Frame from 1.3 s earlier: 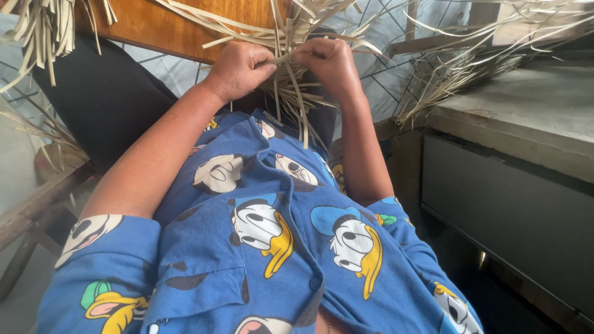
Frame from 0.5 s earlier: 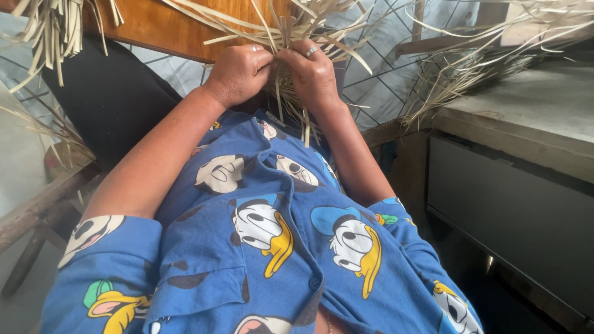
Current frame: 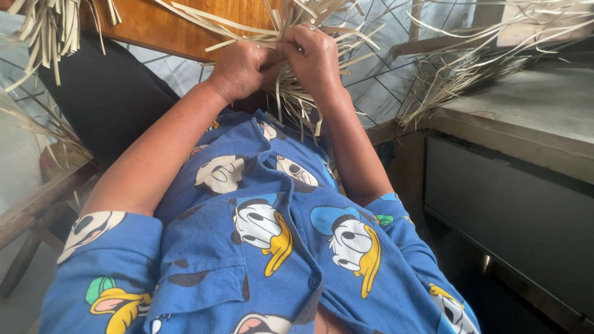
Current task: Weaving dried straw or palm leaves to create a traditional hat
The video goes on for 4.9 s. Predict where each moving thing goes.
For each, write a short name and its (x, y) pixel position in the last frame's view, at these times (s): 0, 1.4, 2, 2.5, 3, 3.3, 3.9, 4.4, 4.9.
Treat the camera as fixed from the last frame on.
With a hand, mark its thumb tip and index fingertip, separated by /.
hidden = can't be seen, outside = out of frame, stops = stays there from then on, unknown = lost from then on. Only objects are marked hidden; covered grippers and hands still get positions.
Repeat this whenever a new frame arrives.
partly woven straw piece with loose strands: (286, 48) (294, 56) (296, 55) (294, 56) (298, 51) (300, 52) (301, 63) (299, 60) (299, 58)
left hand: (279, 67)/(262, 75) (279, 58)/(273, 62) (284, 61)/(276, 65) (280, 67)/(283, 61) (289, 47)/(288, 53) (291, 54)/(288, 63) (291, 71)/(287, 73) (286, 66)/(282, 75) (283, 63)/(286, 62)
right hand: (281, 46)/(284, 47) (290, 89)/(291, 92) (313, 49)/(310, 44) (288, 73)/(284, 74) (304, 65)/(302, 60) (309, 52)/(306, 49) (333, 56)/(331, 59) (297, 72)/(294, 63) (293, 60)/(292, 60)

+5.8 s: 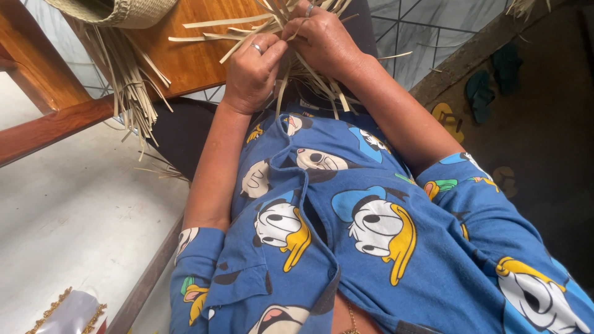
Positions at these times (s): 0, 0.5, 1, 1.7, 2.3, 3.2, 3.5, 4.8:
left hand: (271, 49)/(283, 48) (274, 53)/(284, 46) (277, 49)/(283, 50) (282, 49)/(286, 48) (279, 54)/(273, 41) (284, 50)/(288, 47) (288, 52)/(290, 50) (294, 43)/(291, 48)
right hand: (286, 33)/(284, 39) (288, 37)/(286, 41) (288, 40)/(288, 37) (327, 18)/(328, 28) (288, 34)/(292, 39) (304, 56)/(304, 55) (298, 66)/(307, 69) (307, 33)/(313, 36)

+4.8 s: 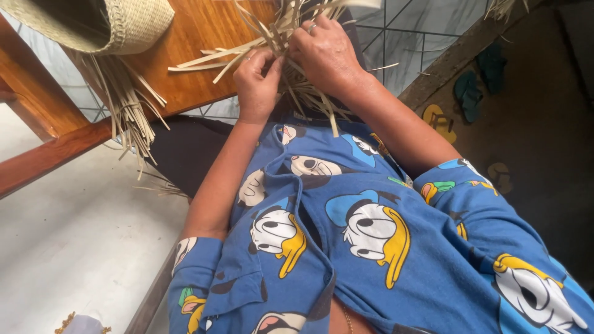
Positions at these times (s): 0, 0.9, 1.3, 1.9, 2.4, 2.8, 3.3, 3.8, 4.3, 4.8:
left hand: (282, 57)/(279, 62) (277, 63)/(275, 64) (276, 56)/(275, 58) (276, 52)/(272, 62) (278, 55)/(281, 51) (285, 53)/(282, 52) (287, 54)/(280, 51) (277, 53)/(262, 74) (275, 51)/(264, 63) (261, 60)/(263, 65)
right hand: (294, 47)/(300, 49) (298, 76)/(296, 78) (299, 63)/(302, 66) (297, 21)/(290, 31) (288, 51)/(280, 42) (284, 46)/(283, 44) (302, 64)/(302, 70) (288, 53)/(278, 35) (270, 114)/(268, 113) (318, 34)/(301, 36)

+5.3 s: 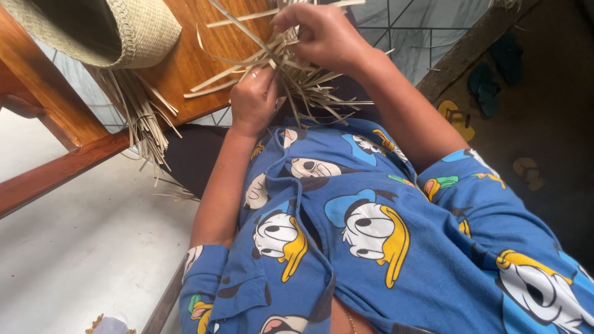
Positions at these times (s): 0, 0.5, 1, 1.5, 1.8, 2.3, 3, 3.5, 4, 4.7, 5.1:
left hand: (274, 73)/(276, 75) (283, 82)/(278, 72) (278, 93)/(269, 81) (275, 93)/(267, 89) (269, 88)/(272, 87) (272, 87)/(275, 89) (275, 85)/(275, 96) stops
right hand: (302, 46)/(280, 27) (285, 66)/(270, 57) (286, 55)/(274, 34) (291, 66)/(271, 71) (291, 73)/(287, 76) (296, 75)/(289, 79) (300, 54)/(301, 57) (309, 70)/(302, 70) (316, 69)/(301, 63) (294, 67)/(293, 70) (288, 93)/(292, 92)

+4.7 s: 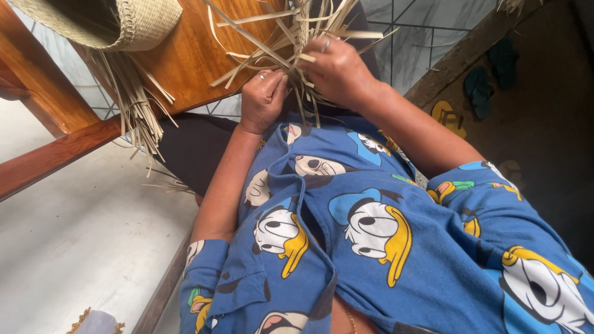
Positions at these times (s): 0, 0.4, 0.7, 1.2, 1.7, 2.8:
left hand: (284, 76)/(285, 83) (283, 78)/(284, 86) (290, 78)/(294, 70) (290, 80)/(288, 80) (284, 85)/(292, 79) (289, 79)/(288, 84)
right hand: (303, 60)/(302, 63) (295, 86)/(298, 85) (294, 73)/(297, 82) (282, 53)/(275, 60) (302, 82)/(314, 94) (303, 55)/(304, 59)

